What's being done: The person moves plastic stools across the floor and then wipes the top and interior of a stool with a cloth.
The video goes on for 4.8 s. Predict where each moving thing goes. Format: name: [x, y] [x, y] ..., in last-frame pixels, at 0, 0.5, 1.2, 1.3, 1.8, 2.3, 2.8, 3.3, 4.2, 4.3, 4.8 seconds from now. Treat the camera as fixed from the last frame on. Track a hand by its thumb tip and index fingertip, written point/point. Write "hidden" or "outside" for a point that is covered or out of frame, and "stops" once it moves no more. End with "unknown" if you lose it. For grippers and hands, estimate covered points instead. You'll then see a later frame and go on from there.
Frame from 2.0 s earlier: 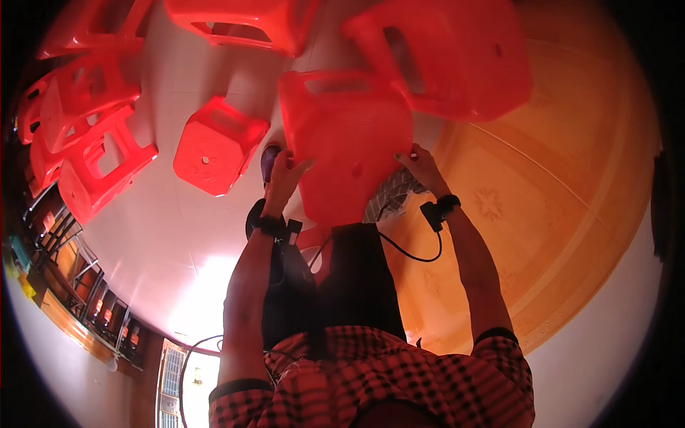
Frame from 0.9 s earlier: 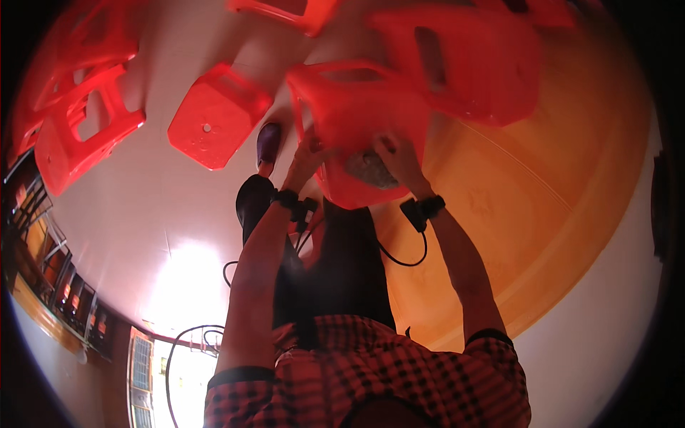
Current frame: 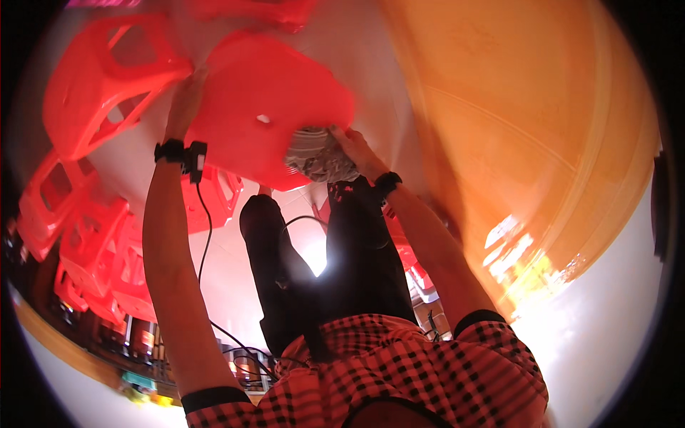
red plastic stool: [270, 109] [246, 114] [232, 112] [228, 114] [221, 119] [222, 120] [228, 117] [220, 115] [239, 134] [242, 135] [252, 152]
grey striped cloth: [319, 155] [289, 173] [212, 179] [206, 167] [236, 212] [328, 183] [269, 174] [240, 159] [272, 209] [279, 215] [315, 220]
left hand: [204, 65]/[205, 70] [156, 98]/[168, 102] [187, 133]/[169, 113] [178, 121]/[168, 103] [149, 105]/[140, 91] [189, 109]/[163, 94] [215, 115]/[182, 92] [211, 139]/[170, 104] [251, 125]/[248, 77] [264, 128]/[261, 95] [274, 155]/[273, 140]
right hand: [334, 121]/[329, 124] [308, 145]/[321, 143] [237, 161]/[254, 137] [231, 150]/[246, 123] [258, 194]/[251, 190] [339, 179]/[328, 165] [263, 143]/[257, 124] [219, 127]/[214, 127] [257, 189]/[251, 184] [267, 194]/[258, 188] [299, 200]/[294, 198]

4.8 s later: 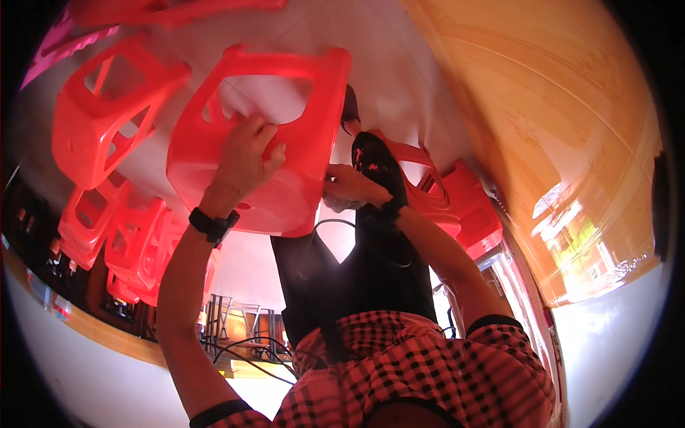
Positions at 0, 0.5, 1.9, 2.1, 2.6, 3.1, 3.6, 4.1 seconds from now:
red plastic stool: [262, 141] [258, 154] [257, 174] [247, 175] [256, 161] [256, 156] [245, 159] [239, 172]
grey striped cloth: [340, 199] [360, 97] [316, 120] [310, 121] [346, 70] [345, 65] [354, 83] [354, 92]
left hand: [281, 144]/[278, 128] [319, 155]/[310, 146] [403, 187]/[388, 184] [394, 183]/[376, 169] [380, 178]/[374, 173] [370, 178]/[366, 182] [364, 170]/[358, 166] [270, 157]/[244, 143]
right hand: [321, 180]/[317, 179] [363, 100]/[356, 79] [301, 148]/[321, 147] [292, 147]/[305, 142] [312, 90]/[317, 75] [307, 86]/[314, 74] [362, 53]/[358, 52] [348, 97]/[346, 90]

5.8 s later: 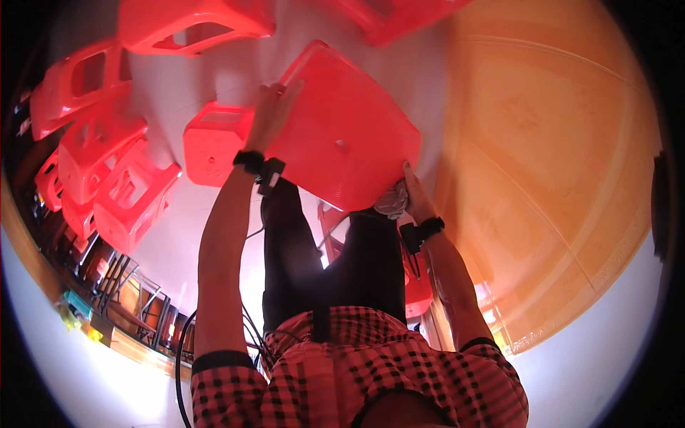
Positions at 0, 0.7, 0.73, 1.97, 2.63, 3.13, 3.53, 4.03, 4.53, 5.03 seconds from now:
red plastic stool: [340, 128] [342, 117] [345, 102] stops
grey striped cloth: [392, 200] [409, 182] [411, 185] [393, 150] [405, 137] [370, 158] [346, 163] [347, 169] [288, 162] [296, 164]
left hand: [302, 86]/[288, 89] [315, 97]/[302, 94] [308, 106]/[297, 102] [292, 263]/[293, 266] [271, 244]/[272, 246] [256, 241]/[256, 241] [253, 245]/[255, 246] [245, 253]/[249, 253] [216, 249]/[221, 248] [224, 254]/[228, 253]
right hand: [406, 159]/[393, 157] [415, 150]/[412, 150] [413, 153]/[410, 153] [387, 127]/[389, 125] [386, 109]/[390, 111] [354, 141]/[360, 141] [330, 144]/[339, 144] [334, 151]/[346, 152] [276, 148]/[288, 140] [286, 148]/[290, 137]

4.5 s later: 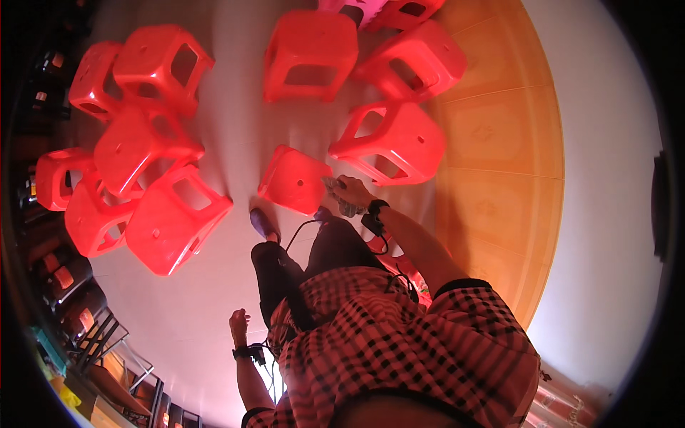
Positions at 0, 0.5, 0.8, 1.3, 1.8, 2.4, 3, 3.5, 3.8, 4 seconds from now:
grey striped cloth: [342, 197] [336, 201] [327, 195] [329, 186] [323, 187] hidden hidden hidden hidden hidden
left hand: [244, 304]/[247, 306] [256, 309]/[257, 310] [251, 305]/[255, 307] [249, 304]/[253, 306] [248, 303]/[252, 306] [227, 280]/[232, 285] [212, 201]/[211, 209] [210, 173]/[205, 174] [231, 166]/[226, 167] [231, 156]/[230, 167]
right hand: [337, 183]/[341, 180] [346, 182]/[346, 176] [340, 180]/[341, 173] [339, 174]/[342, 163] [331, 182]/[334, 166] [351, 185]/[351, 190] [333, 74]/[333, 78] [329, 62]/[333, 68] [297, 22]/[299, 27] [265, 16]/[269, 21]

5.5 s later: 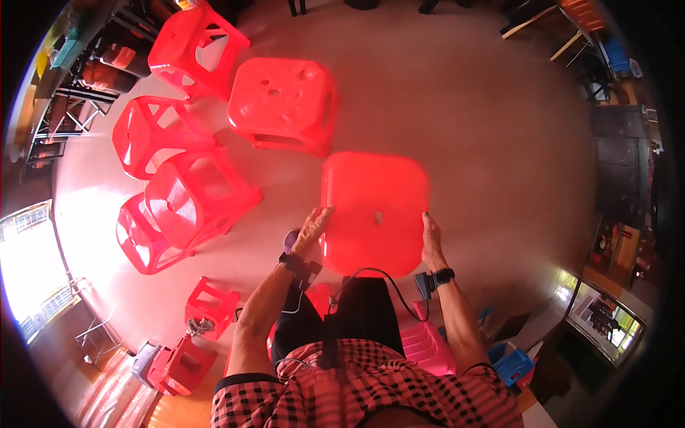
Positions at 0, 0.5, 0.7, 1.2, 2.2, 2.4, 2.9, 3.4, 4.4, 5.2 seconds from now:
red plastic stool: [375, 214] [446, 137] [414, 36] outside [263, 120] [276, 119] [292, 129] [292, 130] [290, 167] [290, 167]
red plastic stool: [196, 50] [196, 50] [196, 50] [196, 50] [196, 50] [196, 50] [196, 50] [196, 50] [196, 50] [191, 104]
left hand: [330, 215]/[333, 203] [358, 176]/[355, 155] [333, 143]/[328, 118] [283, 125]/[285, 115] [252, 201]/[259, 193] [267, 187]/[274, 183] [288, 175]/[295, 177] [291, 164]/[296, 172] [222, 126]/[230, 127] [219, 119]/[236, 115]
right hand: [428, 209]/[421, 206] [508, 181]/[502, 173] [517, 110]/[514, 98] outside [285, 90]/[283, 73] [294, 95]/[294, 78] [311, 111]/[310, 93] [316, 111]/[316, 92] [248, 39]/[258, 34] [196, 63]/[195, 59]

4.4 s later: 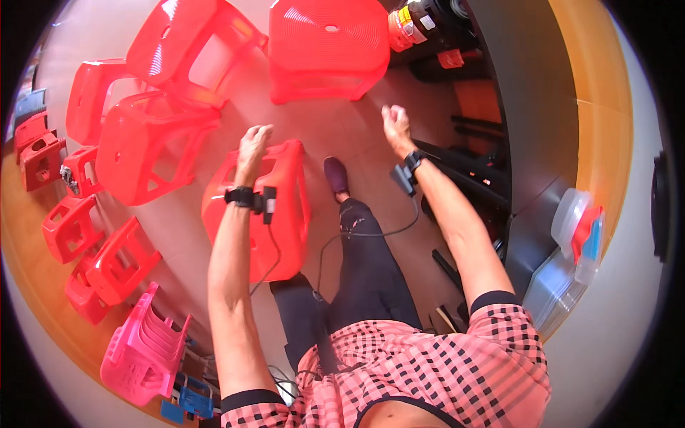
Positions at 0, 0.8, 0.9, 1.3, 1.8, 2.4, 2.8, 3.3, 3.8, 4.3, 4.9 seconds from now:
red plastic stool: [327, 45] [285, 78] [292, 78] [311, 87] [361, 46] [250, 262] [248, 249] [285, 205] [291, 191] [288, 186] [303, 187]
left hand: [268, 121]/[270, 121] [277, 103]/[288, 114] [283, 102]/[293, 111] [292, 105]/[294, 106] [299, 66]/[297, 60] [73, 290]/[81, 233] [154, 267]/[161, 237] [239, 218]/[220, 199] [268, 204]/[249, 187] [266, 196]/[253, 194] [208, 214]/[210, 214]
right hand: [384, 102]/[393, 104] [344, 61]/[351, 55] [329, 31]/[346, 20] [348, 41]/[364, 50] [457, 18]/[454, 30] [511, 247]/[446, 194] [368, 214]/[342, 183] [354, 196]/[343, 186] [346, 177]/[346, 172] [325, 177]/[348, 166] [313, 213]/[316, 206]

